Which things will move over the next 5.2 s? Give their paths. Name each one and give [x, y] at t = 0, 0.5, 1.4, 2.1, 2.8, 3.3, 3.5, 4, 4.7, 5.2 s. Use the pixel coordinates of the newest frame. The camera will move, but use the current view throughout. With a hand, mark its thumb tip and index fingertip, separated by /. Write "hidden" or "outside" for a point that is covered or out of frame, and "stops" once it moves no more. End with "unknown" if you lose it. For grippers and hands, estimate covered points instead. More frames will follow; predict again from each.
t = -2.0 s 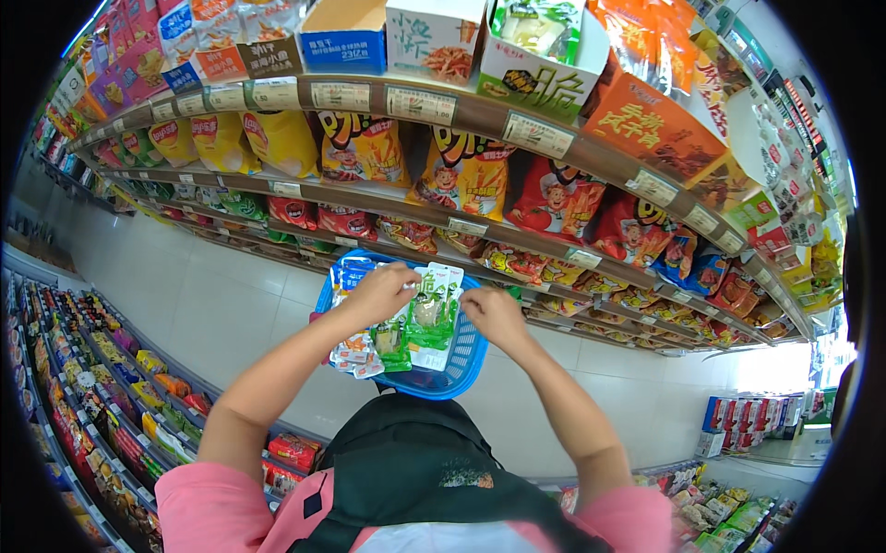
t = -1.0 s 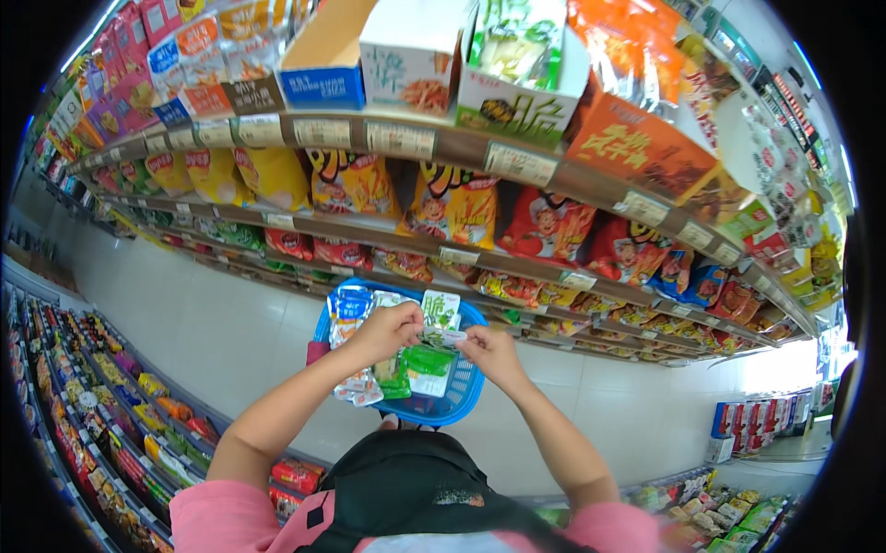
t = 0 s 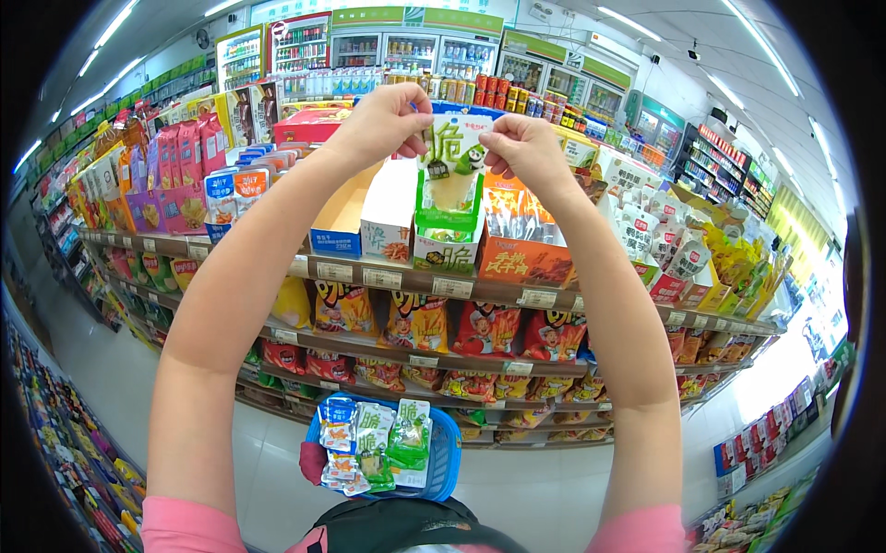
green and white snack packet: [453, 166] [453, 205] hidden hidden hidden hidden hidden hidden hidden hidden
green and white snack packet: [410, 433] [410, 433] [410, 435] [417, 442] [472, 161] [452, 198] [455, 209] [445, 203] [437, 209] [450, 199]
left hand: [434, 120]/[428, 125] [430, 158]/[433, 154] [400, 418]/[394, 404] [412, 426]/[409, 430] [458, 125]/[459, 134] [441, 162]/[439, 152] [437, 208]/[440, 180] [440, 287]/[443, 248] [444, 282]/[447, 248] [444, 277]/[445, 248]
right hand: [483, 138]/[486, 148] [492, 189]/[496, 178] [428, 432]/[433, 426] [434, 441]/[440, 444] [514, 154]/[508, 156] [482, 187]/[482, 192] [490, 186]/[490, 178] [454, 239]/[446, 244] [456, 228]/[443, 231] [461, 180]/[445, 176]

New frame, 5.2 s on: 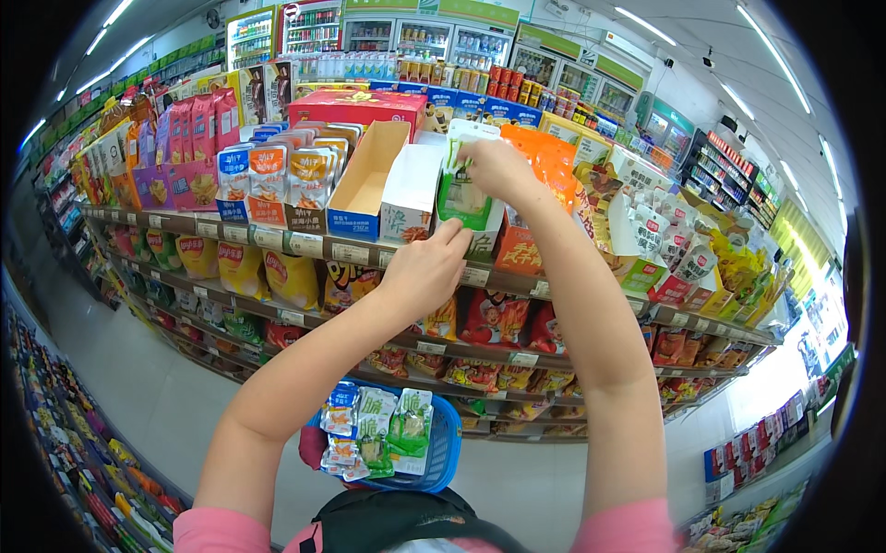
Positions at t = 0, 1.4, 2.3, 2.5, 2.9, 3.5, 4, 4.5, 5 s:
green and white snack packet: [411, 422] [414, 426] [408, 407] [462, 300] [480, 157] [469, 183] [472, 210] stops
left hand: [459, 264]/[461, 236] [366, 422]/[369, 416] [393, 397]/[397, 381] [429, 306]/[434, 296] [463, 152]/[464, 146] [450, 171]/[437, 159] [399, 410]/[396, 406] [409, 425]/[406, 422] [418, 404]/[420, 402]
right hand: [479, 169]/[462, 164] [391, 449]/[392, 444] [423, 416]/[431, 423] [486, 312]/[488, 316] [508, 159]/[509, 166] [504, 184]/[520, 176] [449, 417]/[450, 414] [427, 431]/[430, 431] [438, 422]/[441, 425]

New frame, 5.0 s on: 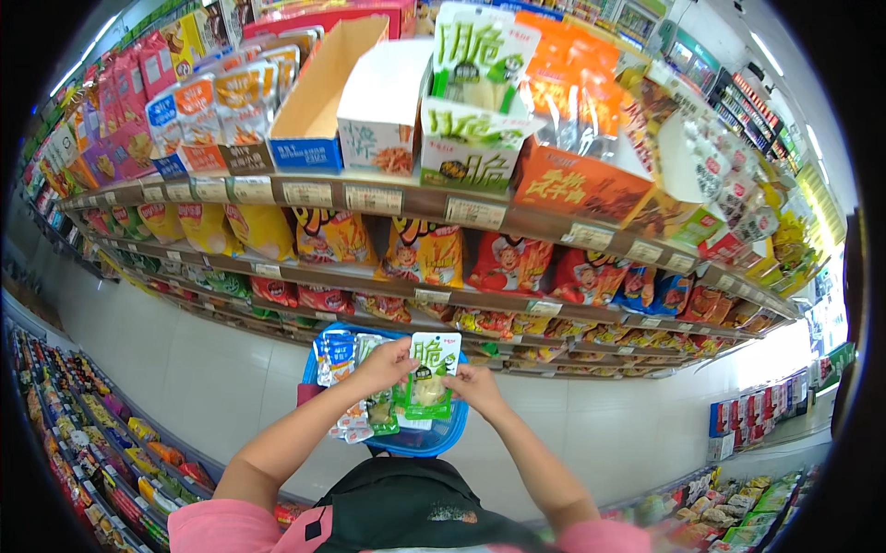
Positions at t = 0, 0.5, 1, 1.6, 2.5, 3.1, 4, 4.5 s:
green and white snack packet: [431, 375] [478, 192] [470, 76] [469, 83] hidden hidden hidden hidden
green and white snack packet: hidden [409, 402] [409, 402] [409, 402] [416, 372] [425, 402] [506, 32] [472, 83]
left hand: [419, 362]/[422, 359] [442, 164]/[456, 157] [438, 56]/[442, 60] [436, 58]/[416, 39] [408, 398]/[401, 378] [410, 403]/[407, 400] [433, 42]/[441, 39] [436, 73]/[430, 71]
right hand: [442, 380]/[446, 382] [511, 211]/[511, 204] [501, 79]/[509, 75] [517, 94]/[532, 74] [428, 391]/[430, 386] [433, 406]/[438, 413] [548, 87]/[562, 95] [497, 106]/[514, 108]

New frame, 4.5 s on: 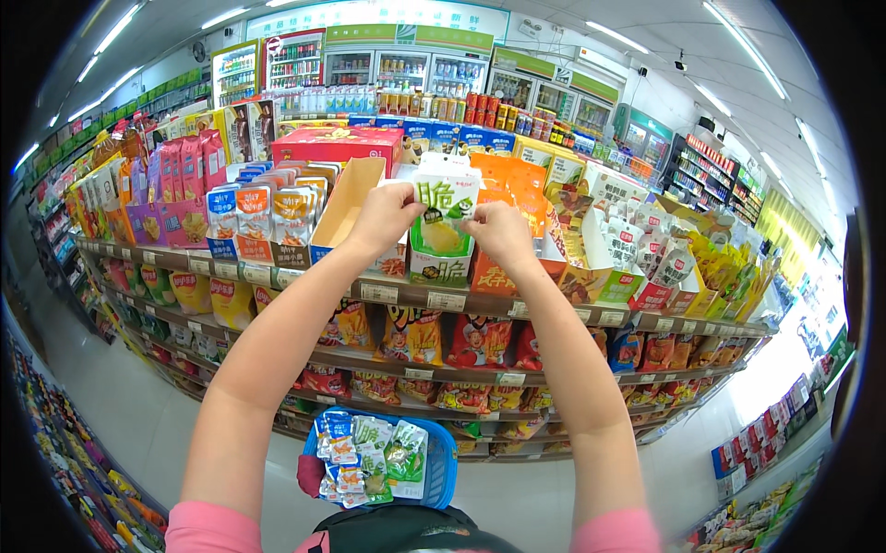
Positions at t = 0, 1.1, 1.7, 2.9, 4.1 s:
green and white snack packet: [406, 451] [406, 452] [413, 463] [451, 198] [458, 209]
left hand: [421, 206]/[417, 204] [403, 468]/[398, 457] [405, 469]/[401, 452] [428, 181]/[428, 185] [369, 437]/[369, 432]
right hand: [461, 226]/[473, 227] [426, 462]/[427, 465] [425, 460]/[427, 463] [475, 196]/[478, 201] [418, 435]/[417, 430]

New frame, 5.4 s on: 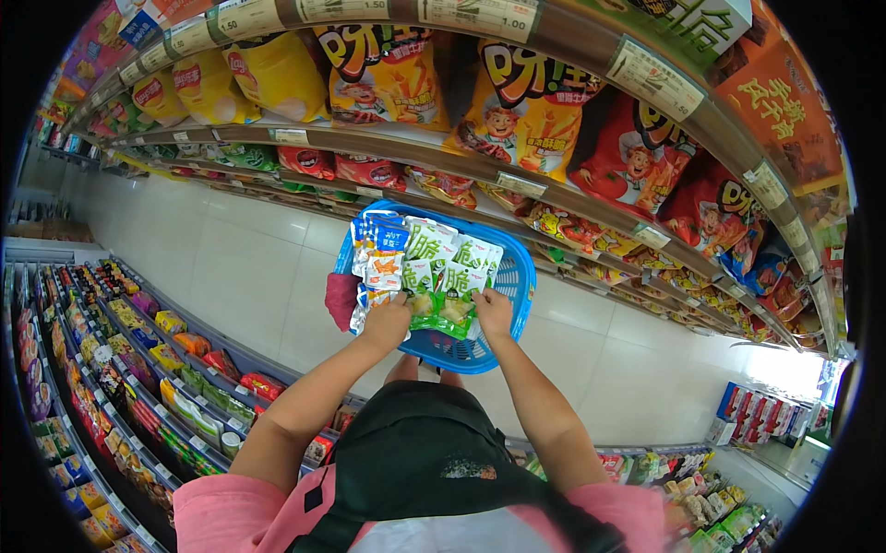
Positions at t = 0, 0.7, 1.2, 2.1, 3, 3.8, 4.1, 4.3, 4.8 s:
green and white snack packet: [451, 297] [441, 310] [633, 94] outside hidden hidden outside outside hidden
green and white snack packet: [475, 260] [475, 260] [475, 260] [475, 260] [475, 260] [470, 291] [491, 286] [517, 254] hidden
left hand: [400, 318]/[403, 313] [426, 306]/[428, 302] [615, 77]/[631, 59] unknown
right hand: [475, 295]/[478, 302] [461, 317]/[463, 318] [765, 177]/[751, 166] unknown

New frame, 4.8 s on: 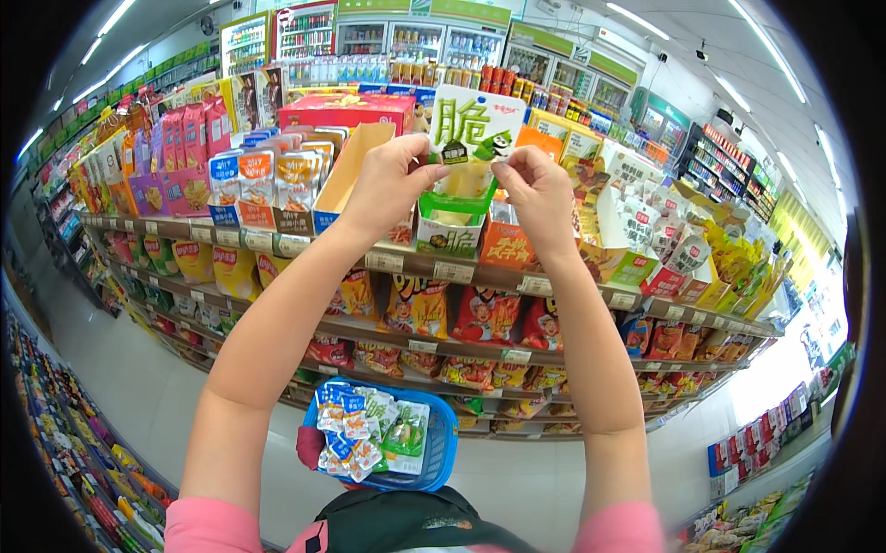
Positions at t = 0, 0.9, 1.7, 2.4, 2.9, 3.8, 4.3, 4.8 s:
green and white snack packet: [468, 149] [459, 183] [461, 189] [461, 189] [461, 189] hidden hidden hidden
blue and white snack packet: hidden hidden [355, 416] [360, 423] [331, 304] [382, 134] [381, 154] [369, 145]
left hand: [444, 173]/[435, 168] [435, 191]/[428, 163] [339, 424]/[338, 423] [354, 414]/[350, 417] [314, 279]/[325, 260] [368, 117]/[370, 112] [366, 131]/[366, 126] [368, 106]/[369, 103]
right hand: [499, 170]/[507, 174] [497, 194]/[506, 190] [386, 452]/[386, 449] [374, 422]/[374, 430] [349, 284]/[355, 282] [395, 120]/[397, 110] [400, 130]/[400, 126] [367, 121]/[375, 108]

